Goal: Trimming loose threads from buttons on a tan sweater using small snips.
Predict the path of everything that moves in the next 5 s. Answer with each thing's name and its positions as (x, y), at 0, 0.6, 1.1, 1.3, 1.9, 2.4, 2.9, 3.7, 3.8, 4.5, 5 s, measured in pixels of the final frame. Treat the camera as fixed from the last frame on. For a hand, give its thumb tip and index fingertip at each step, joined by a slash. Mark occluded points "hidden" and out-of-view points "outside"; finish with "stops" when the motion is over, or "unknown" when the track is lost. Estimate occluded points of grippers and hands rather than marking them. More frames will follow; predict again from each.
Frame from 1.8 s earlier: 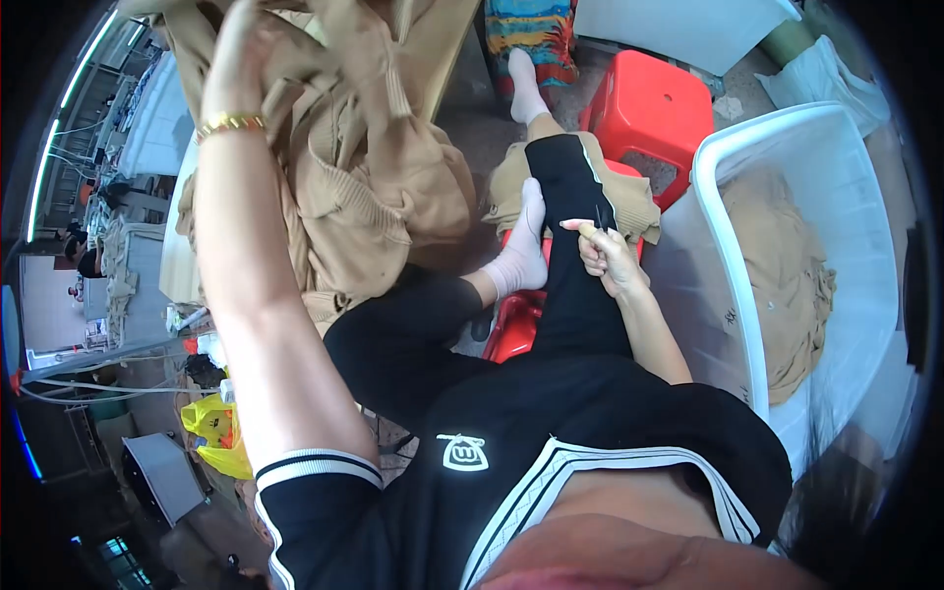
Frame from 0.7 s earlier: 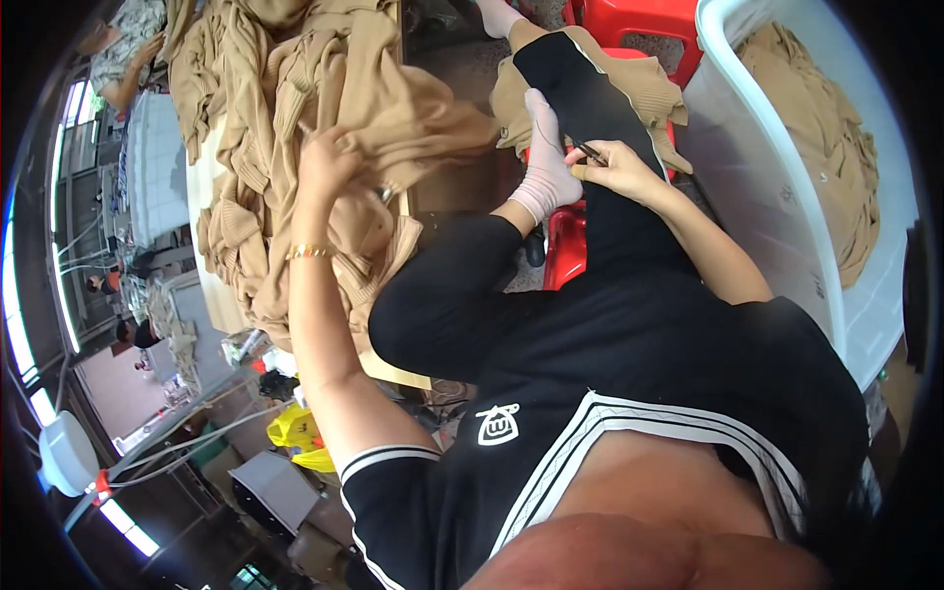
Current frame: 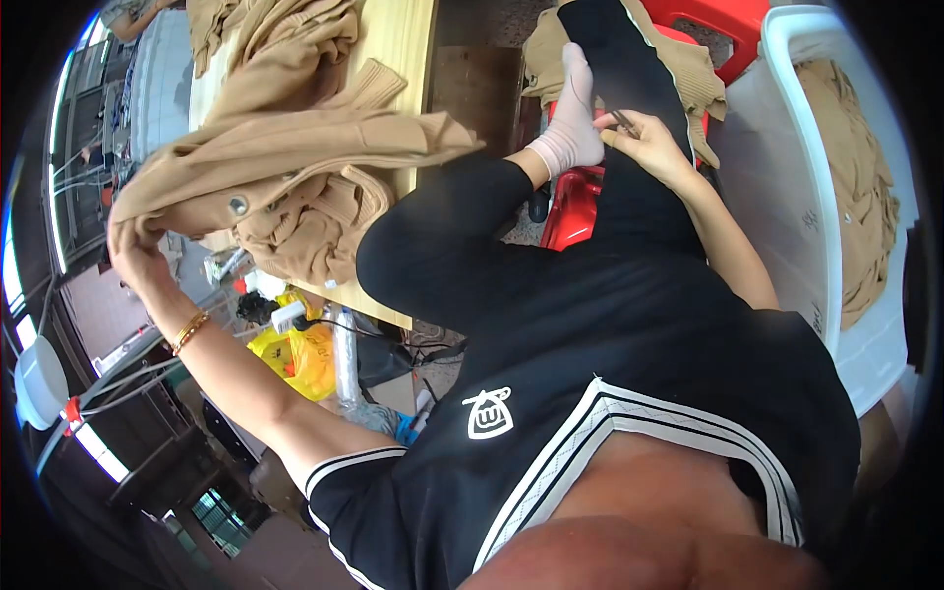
tan knit buttoned sweater: (273, 140) (200, 210) (275, 261) (264, 251) (405, 229) (413, 241) (422, 249) (414, 246) (415, 240) (409, 222) (412, 244)
small metal thread snips: (621, 121) (633, 123) (637, 121) (636, 115) (632, 120) (481, 185) (436, 173) (444, 158) (451, 151) (485, 71) hidden
left hand: (131, 208)/(126, 191) (70, 296)/(68, 266) (132, 295)/(127, 240) (167, 294)/(155, 216) (293, 241)/(276, 215) (337, 268)/(329, 255) (364, 244)/(356, 223) (312, 245)/(331, 208) (313, 244)/(335, 212) (318, 265)/(335, 248) (326, 287)/(334, 273)
right hand: (606, 138)/(601, 130) (614, 136)/(604, 126) (617, 135)/(605, 124) (614, 130)/(603, 117) (606, 139)/(597, 125) (458, 218)/(424, 196) (410, 209)/(407, 205) (415, 195)/(395, 172) (422, 187)/(401, 170) (445, 103)/(431, 93) (472, 109)/(461, 102)

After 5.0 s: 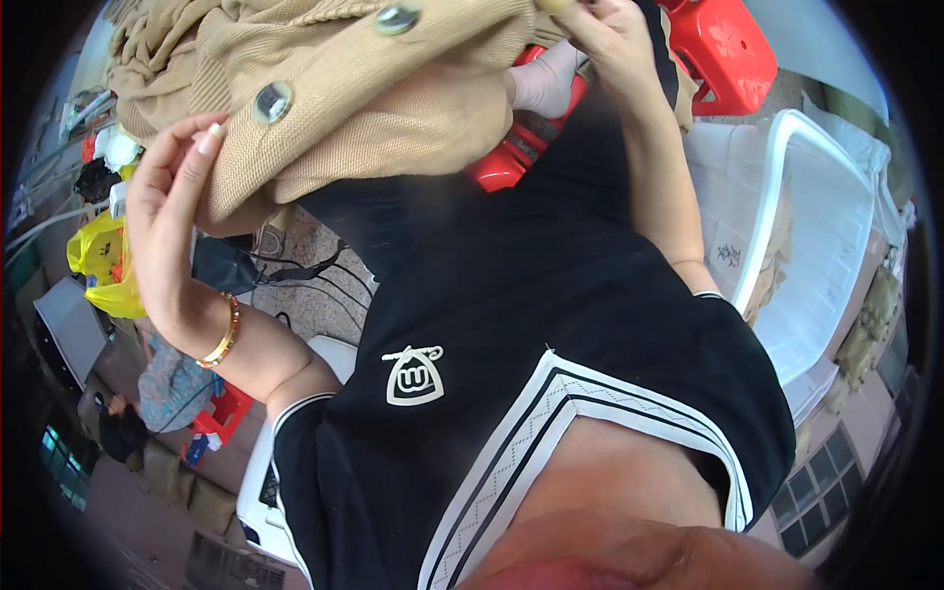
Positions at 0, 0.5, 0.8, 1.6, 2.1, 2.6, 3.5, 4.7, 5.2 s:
tan knit buttoned sweater: (361, 103) (399, 96) (421, 81) (405, 93) (401, 118) (394, 117) (404, 112) (376, 118) (333, 136)
small metal thread snips: hidden hidden hidden hidden (466, 75) (436, 40) (442, 36) hidden (360, 86)
left hand: (205, 136)/(221, 119) (360, 82)/(364, 59) (359, 95)/(406, 60) (336, 29)/(338, 24) (372, 89)/(346, 57) (353, 69)/(353, 54) (341, 37)/(338, 35) (198, 69)/(200, 57) (299, 144)/(263, 127)
right hand: outside (494, 20)/(473, 7) (486, 22)/(468, 17) (487, 28)/(482, 0) (465, 78)/(421, 24) (407, 48)/(398, 31) (441, 49)/(440, 19) (436, 45)/(433, 17) (365, 100)/(328, 53)

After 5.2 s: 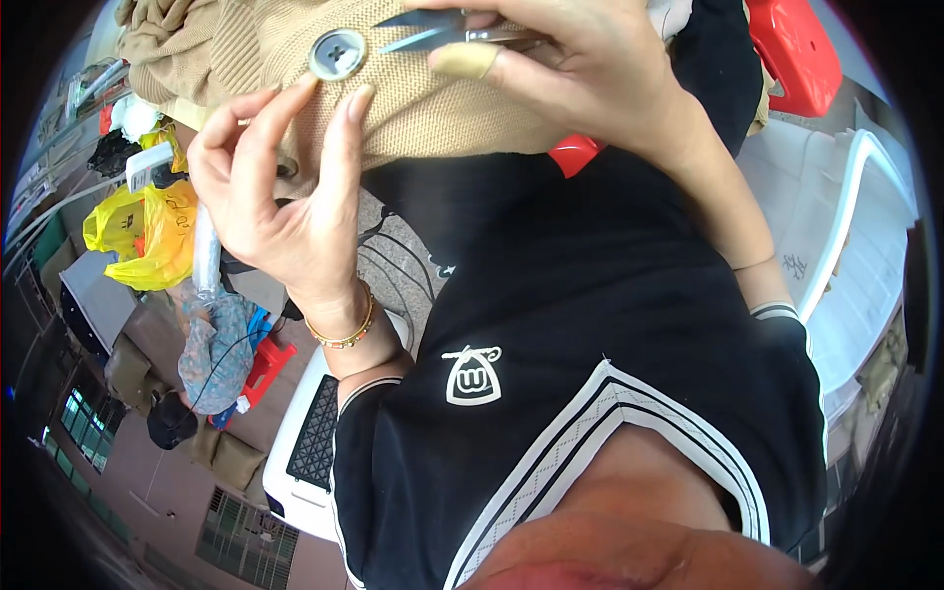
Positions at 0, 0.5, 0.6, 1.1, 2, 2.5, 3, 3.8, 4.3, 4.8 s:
tan knit buttoned sweater: (398, 96) (395, 99) (391, 100) (386, 100) (386, 99) (398, 88) (404, 91) (416, 91) (384, 100) (439, 91)
small metal thread snips: (447, 29) (449, 34) (438, 42) (429, 44) (348, 27) (347, 6) (349, 6) (340, 26) outside hidden
left hand: (351, 105)/(303, 83) (330, 74)/(307, 67) (325, 67)/(300, 60) (330, 98)/(304, 80) (264, 42)/(260, 37) (276, 17)/(276, 10) (283, 17)/(279, 7) (286, 29)/(288, 8) (250, 151)/(267, 128) (277, 106)/(260, 74)
right hand: (451, 49)/outside (454, 68)/outside (442, 68)/outside (429, 64)/(390, 8) (410, 26)/outside (399, 1)/outside outside outside (441, 54)/outside outside

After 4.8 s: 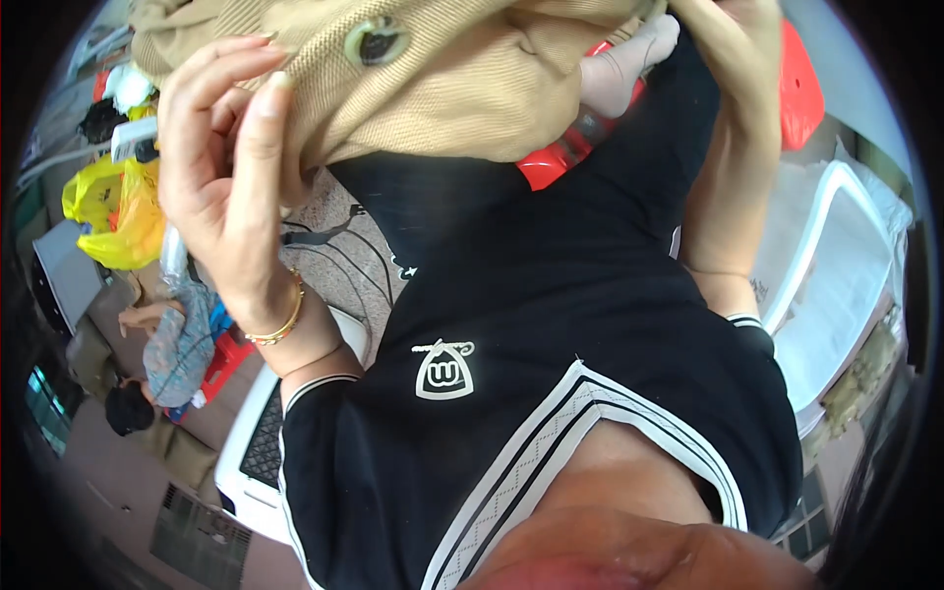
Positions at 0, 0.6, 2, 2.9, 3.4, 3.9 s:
tan knit buttoned sweater: (428, 88) (450, 71) (430, 89) (383, 94) (430, 82) (439, 77)
small metal thread snips: hidden hidden (386, 15) (520, 5) (550, 12) (583, 22)
left hand: (275, 82)/(265, 48) (350, 74)/(342, 46) outside (258, 128)/(260, 101) (339, 83)/(320, 42) (351, 79)/(344, 58)
right hand: outside outside (480, 1)/outside (483, 34)/outside outside (544, 42)/outside

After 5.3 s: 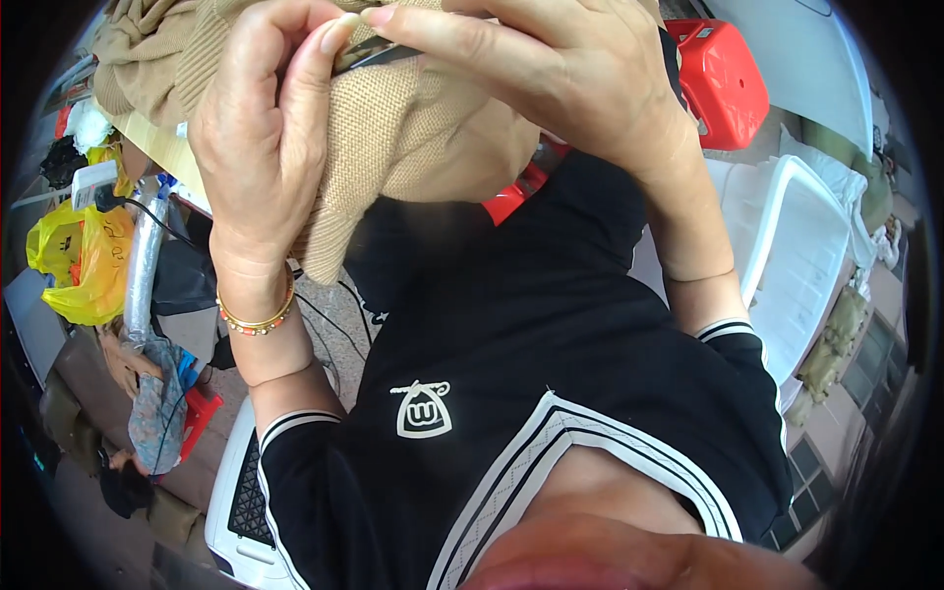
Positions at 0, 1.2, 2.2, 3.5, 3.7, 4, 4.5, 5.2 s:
tan knit buttoned sweater: (413, 125) (365, 148) (353, 204) (367, 206) (376, 190) (369, 178) (371, 180) (361, 179)
small metal thread snips: (383, 56) (512, 70) (341, 147) (395, 156) (396, 134) (406, 87) (407, 79) (379, 124)
left hand: (316, 35)/(317, 18) (255, 179)/(238, 152) (271, 154)/(255, 151) (321, 165)/(298, 142) (321, 164)/(299, 152) (316, 155)/(289, 135) (305, 145)/(291, 137) (307, 123)/(284, 121)
right hand: (456, 29)/(378, 4) (491, 75)/(468, 46) (391, 121)/(361, 109) (413, 156)/(324, 115) (391, 136)/(330, 106) (370, 122)/(333, 93) (361, 117)/(322, 97) (429, 107)/(401, 82)

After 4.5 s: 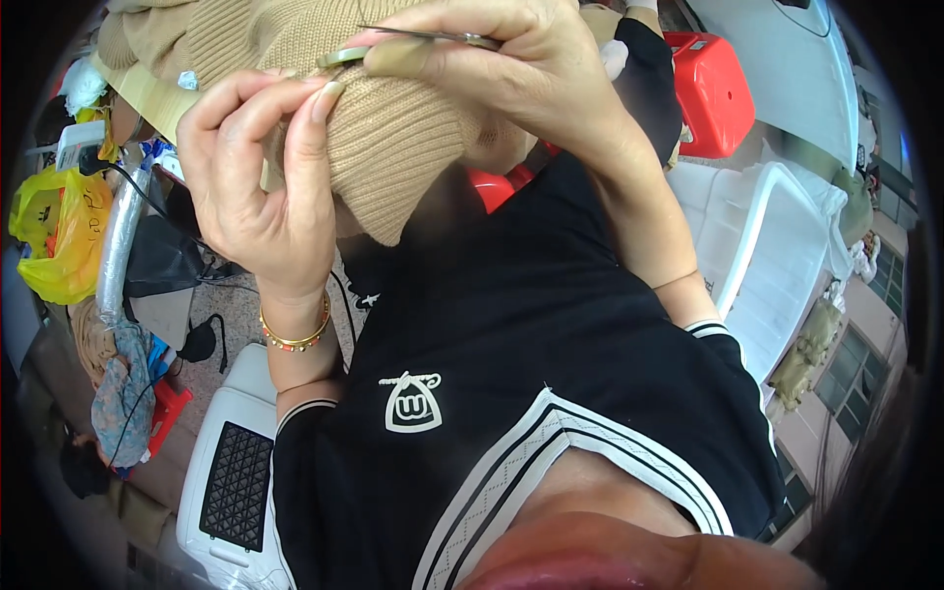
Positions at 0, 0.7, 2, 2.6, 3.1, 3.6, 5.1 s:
tan knit buttoned sweater: (391, 133) (381, 130) (382, 134) (390, 135) (409, 96) (334, 116) (277, 168)
small metal thread snips: (443, 35) (422, 64) (422, 50) (431, 57) (569, 75) (526, 155) (312, 180)
left hand: (324, 90)/(313, 77) (331, 66)/(309, 58) (313, 72)/(285, 72) (337, 83)/(300, 71) (240, 153)/(240, 119) (128, 195)/(114, 209) (219, 208)/(178, 174)
right hand: (391, 66)/(351, 43) (470, 59)/(456, 24) (455, 67)/(467, 3) (438, 88)/(456, 7) (540, 105)/(539, 43) (533, 137)/(506, 113) (350, 176)/(316, 138)

